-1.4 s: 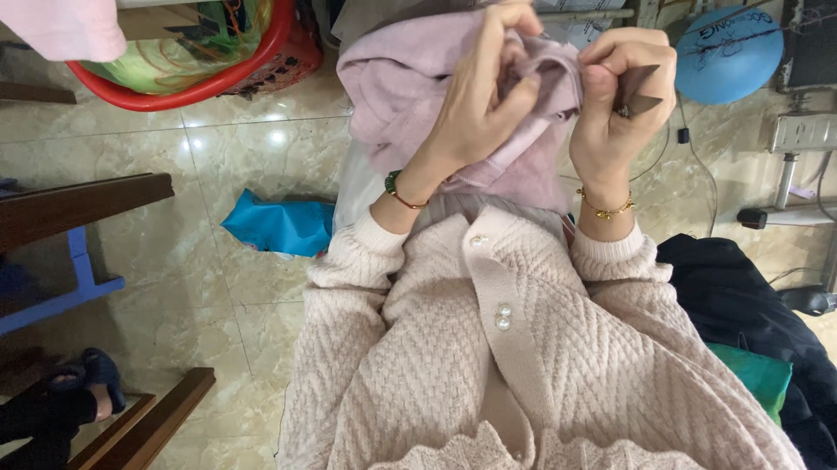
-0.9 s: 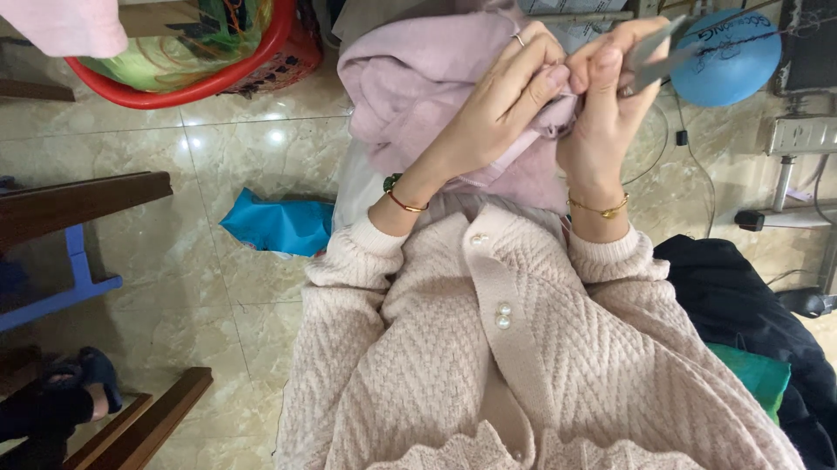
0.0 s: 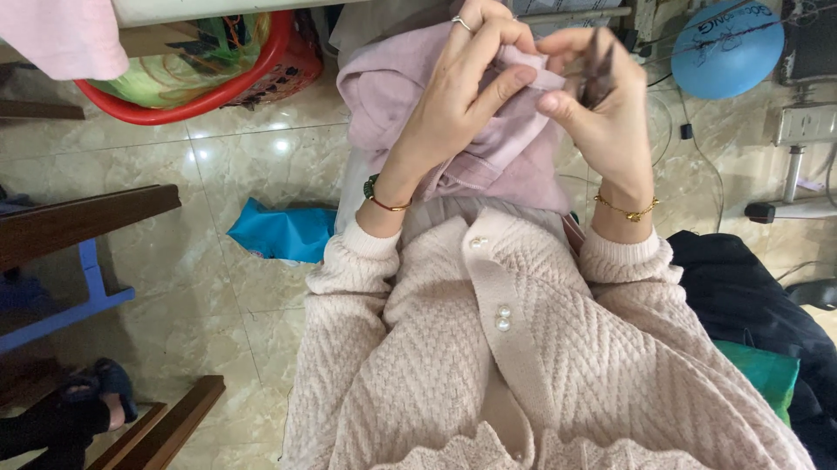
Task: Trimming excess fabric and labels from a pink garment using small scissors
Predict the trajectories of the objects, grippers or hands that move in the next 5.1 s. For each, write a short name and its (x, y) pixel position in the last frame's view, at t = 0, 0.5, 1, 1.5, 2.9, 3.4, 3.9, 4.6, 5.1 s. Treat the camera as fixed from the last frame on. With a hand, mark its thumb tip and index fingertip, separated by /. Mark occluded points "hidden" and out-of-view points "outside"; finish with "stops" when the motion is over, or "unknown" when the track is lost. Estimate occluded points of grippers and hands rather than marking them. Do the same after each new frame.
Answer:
small metal thread scissors: (598, 68) (600, 99) (560, 148) (562, 59) (590, 78) (579, 75) (600, 70) (598, 57) (591, 50)
left hand: (528, 71)/(531, 57) (514, 50)/(517, 53) (529, 67)/(526, 91) (506, 40)/(512, 56) (521, 55)/(527, 51) (514, 49)/(517, 47) (500, 35)/(515, 26) (531, 65)/(519, 36) (507, 51)/(515, 30)
right hand: (536, 99)/(545, 47) (565, 55)/(569, 70) (529, 78)/(524, 93) (560, 68)/(548, 27) (533, 45)/(543, 64) (555, 52)/(556, 67) (578, 64)/(559, 49) (559, 42)/(558, 58) (544, 41)/(545, 43)

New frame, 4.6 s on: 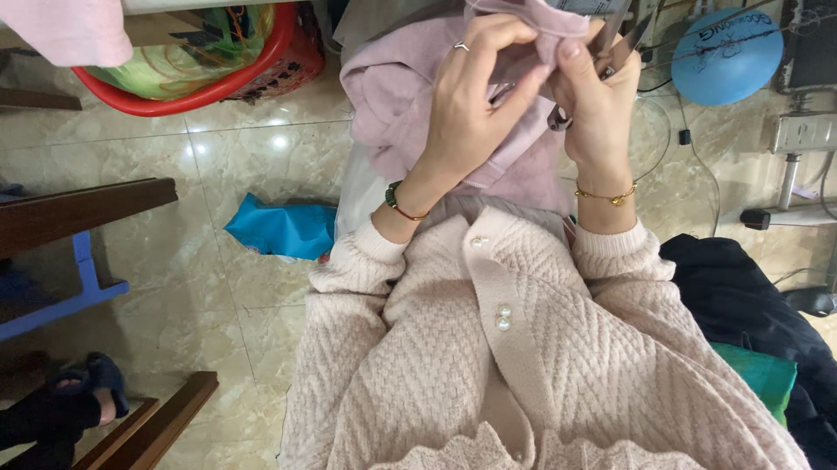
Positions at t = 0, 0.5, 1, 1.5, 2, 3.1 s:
pink garment: (442, 98) (440, 100) (449, 99) (462, 102) (461, 102) (457, 90)
small metal thread scissors: (607, 59) (600, 52) (632, 60) (669, 65) (666, 75) (603, 54)
left hand: (540, 65)/(530, 34) (517, 49)/(525, 29) (564, 94)/(572, 73) (585, 61)/(587, 62) (568, 53)/(572, 61) (565, 114)/(580, 111)
right hand: (568, 42)/(567, 59) (553, 41)/(554, 44) (579, 48)/outside (641, 35)/(636, 41) (606, 44)/(625, 40) (559, 61)/(567, 57)

